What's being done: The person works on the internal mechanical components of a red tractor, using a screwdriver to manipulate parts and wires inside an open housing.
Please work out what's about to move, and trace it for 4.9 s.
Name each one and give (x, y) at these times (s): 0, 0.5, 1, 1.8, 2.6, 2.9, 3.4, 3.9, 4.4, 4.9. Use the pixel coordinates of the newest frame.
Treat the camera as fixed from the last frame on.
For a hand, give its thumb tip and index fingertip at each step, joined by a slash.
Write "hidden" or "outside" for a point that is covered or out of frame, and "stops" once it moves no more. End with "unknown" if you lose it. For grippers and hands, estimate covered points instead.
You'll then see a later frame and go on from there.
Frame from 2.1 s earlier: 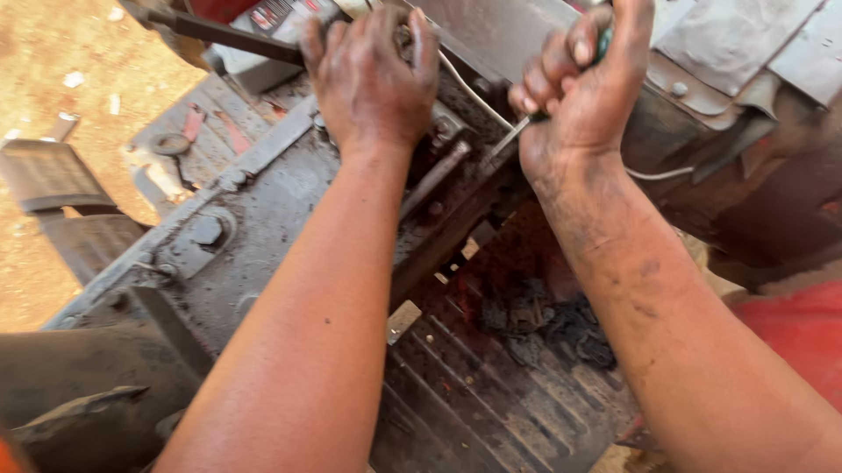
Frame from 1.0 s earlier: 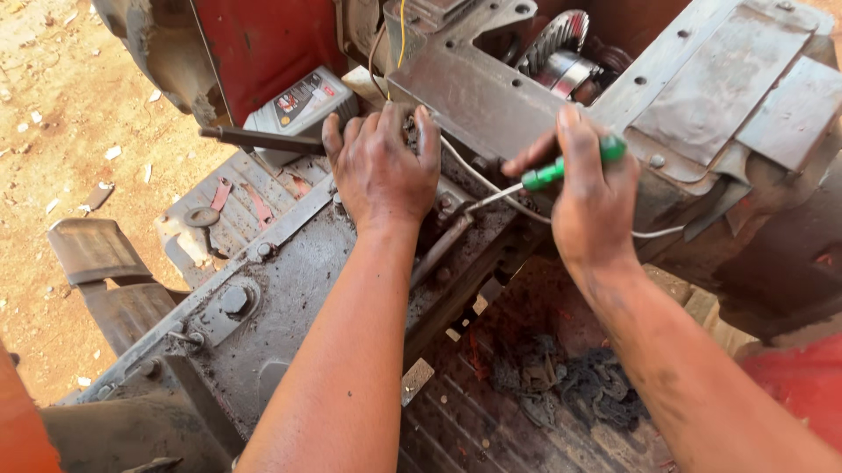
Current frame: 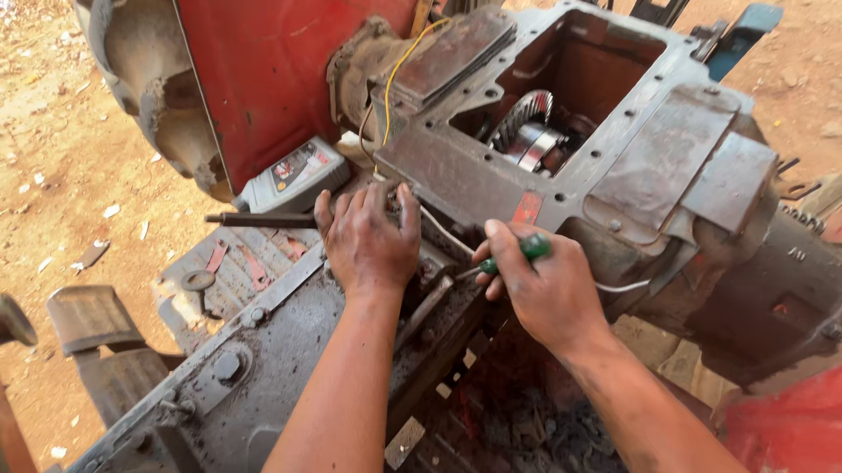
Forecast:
green-handled screwdriver: (497, 263) (494, 251) (532, 315) (531, 312) (571, 339) (532, 326) (524, 348) (512, 339) (537, 319) (500, 352)
right hand: (493, 226)/(478, 256) (474, 211)/(476, 247) (537, 296)/(504, 309) (531, 299)/(504, 305) (583, 327)/(545, 334) (528, 322)/(501, 303) (539, 335)/(502, 337) (526, 319)/(489, 329) (549, 307)/(514, 301) (486, 351)/(477, 335)

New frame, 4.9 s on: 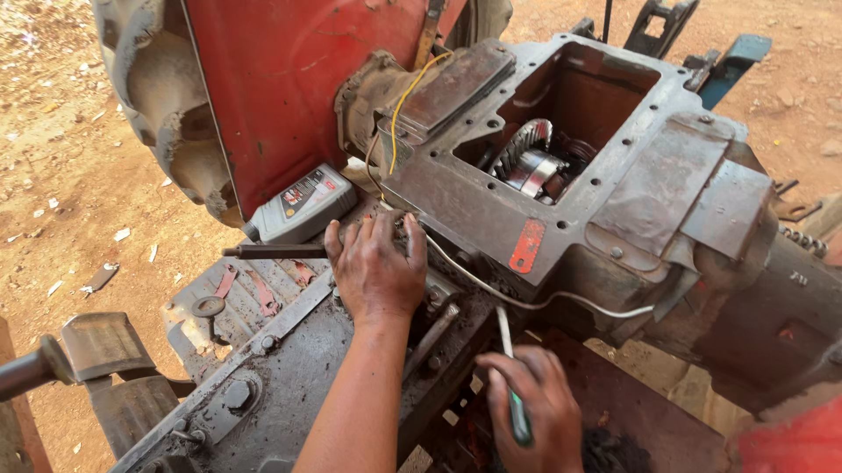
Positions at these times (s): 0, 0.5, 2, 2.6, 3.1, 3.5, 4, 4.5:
green-handled screwdriver: (512, 377) (519, 364) (492, 337) (560, 269) (544, 251) (536, 256) (424, 216) (401, 196)
left hand: (409, 218)/(395, 220) (413, 216)/(399, 218) (408, 215)/(397, 217) (407, 213)/(395, 216) (402, 215)/(388, 221) (397, 212)/(385, 217) (394, 212)/(381, 213) (385, 216)/(375, 208)
right hand: (498, 376)/(489, 360) (502, 357)/(487, 352) (476, 338)/(471, 327) (541, 250)/(537, 291) (531, 233)/(519, 265) (518, 231)/(518, 268) (405, 215)/(419, 223) (385, 197)/(413, 205)

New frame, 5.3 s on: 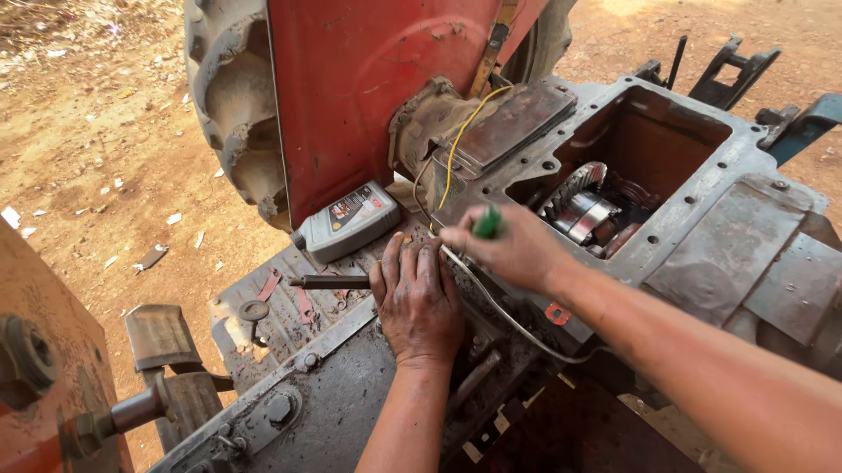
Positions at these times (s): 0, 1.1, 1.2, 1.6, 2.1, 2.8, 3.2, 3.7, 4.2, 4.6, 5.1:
green-handled screwdriver: (476, 236) (460, 263) (445, 305) (433, 296) (478, 303) (530, 287) (510, 238) (521, 251) (505, 255) (512, 267) (524, 246)
metal gear lever with ball knob: (467, 388) (467, 388) (467, 388) (467, 388) (467, 388) (467, 388) (467, 388) (433, 410) (417, 420) (426, 434) (434, 403)
left hand: (442, 255)/(434, 242) (382, 292)/(363, 296) (385, 291)/(364, 292) (389, 287)/(366, 292) (387, 291)/(364, 294) (378, 301)/(359, 294) (371, 355)/(374, 337) (269, 408)/(331, 349) (241, 431)/(309, 335) (244, 450)/(317, 341) (236, 410)/(315, 316)
right hand: (450, 239)/(476, 258) (466, 239)/(443, 260) (432, 285)/(430, 304) (406, 279)/(436, 306) (448, 280)/(462, 317) (513, 269)/(511, 266) (493, 239)/(503, 221) (497, 259)/(492, 235) (486, 262)/(484, 235) (490, 266)/(488, 240) (500, 264)/(495, 238)

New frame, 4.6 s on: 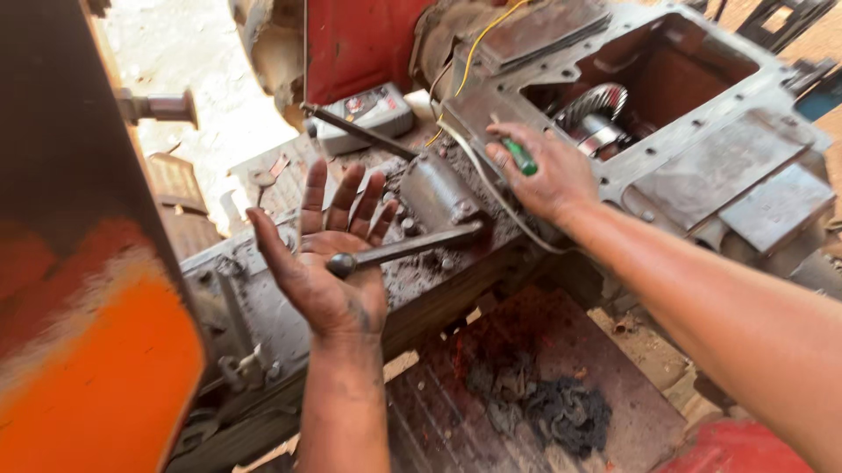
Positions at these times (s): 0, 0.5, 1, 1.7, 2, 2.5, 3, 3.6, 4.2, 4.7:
green-handled screwdriver: (513, 148) (528, 129) (525, 148) (510, 153) (513, 148) (523, 145) (525, 129) (506, 253) (485, 255) (448, 224)
metal gear lever with ball knob: (408, 247) (420, 218) (428, 231) (423, 216) (418, 224) (413, 230) stops
left hand: (258, 214)/(326, 162) (254, 184)/(327, 131) (274, 183)/(358, 135) (285, 142)/(359, 111) (263, 180)/(331, 138) (305, 218)/(326, 209) (438, 263)/(421, 224) (437, 267)/(419, 235) (423, 257)/(420, 245) (416, 222)/(409, 193)
right hand: (492, 142)/(496, 122) (502, 141)/(503, 121) (502, 147)/(503, 124) (490, 150)/(493, 124) (491, 149)/(493, 123) (496, 147)/(504, 126) (504, 120)/(505, 111) (504, 226)/(482, 239) (472, 239)/(463, 251) (426, 213)/(433, 208)

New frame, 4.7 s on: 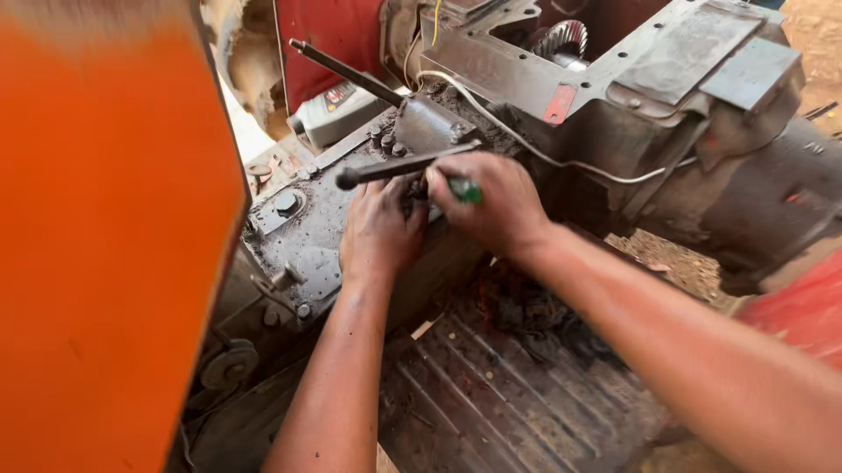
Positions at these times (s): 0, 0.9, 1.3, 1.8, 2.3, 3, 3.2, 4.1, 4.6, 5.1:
green-handled screwdriver: (454, 187) (431, 184) (425, 193) (432, 166) (432, 193) (435, 158) (433, 152) (410, 158) (415, 176) (421, 198)
left hand: (422, 199)/(410, 174) (439, 192)/(406, 158) (434, 189)/(413, 174) (446, 180)/(431, 169) (443, 203)/(426, 191) (453, 172)/(428, 167) (446, 170)/(426, 162) (426, 175)/(408, 170) (426, 166)/(411, 160) (457, 210)/(411, 180)
right hand: (431, 177)/(437, 175) (412, 201)/(434, 176) (405, 209)/(418, 186) (510, 163)/(518, 115) (494, 183)/(507, 143) (459, 199)/(470, 161) (455, 201)/(468, 166) (479, 232)/(491, 200) unknown

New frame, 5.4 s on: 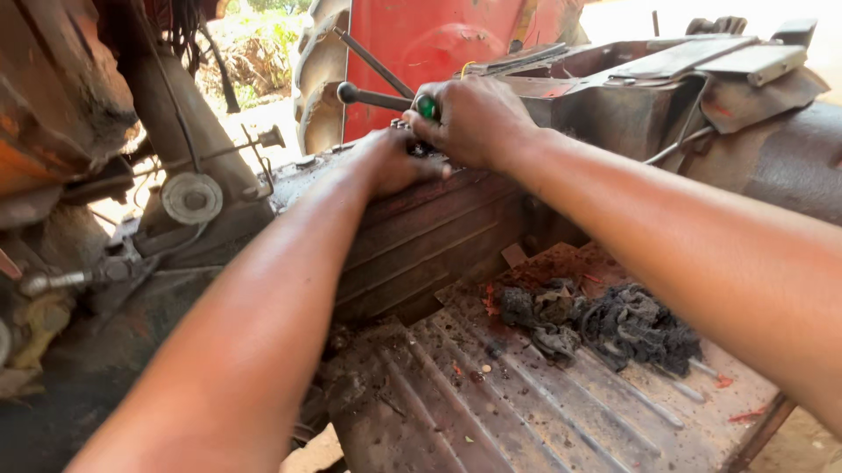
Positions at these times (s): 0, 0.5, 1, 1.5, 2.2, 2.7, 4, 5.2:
green-handled screwdriver: (426, 113) (440, 114) (437, 101) (433, 101) (470, 114) (492, 100) (470, 101) (468, 111)
left hand: (445, 182)/(426, 153) (435, 174)/(419, 154) (441, 172)/(424, 149) (436, 164)/(430, 142) (440, 146)/(436, 129) (465, 162)/(446, 128) (461, 128)/(453, 123) (468, 141)/(441, 123)
right hand: (408, 122)/(427, 120) (417, 114)/(429, 114) (418, 80)/(445, 106) (410, 98)/(442, 106) (452, 127)/(462, 119) (478, 119)/(489, 115) (458, 99)/(496, 111) (444, 108)/(459, 111)

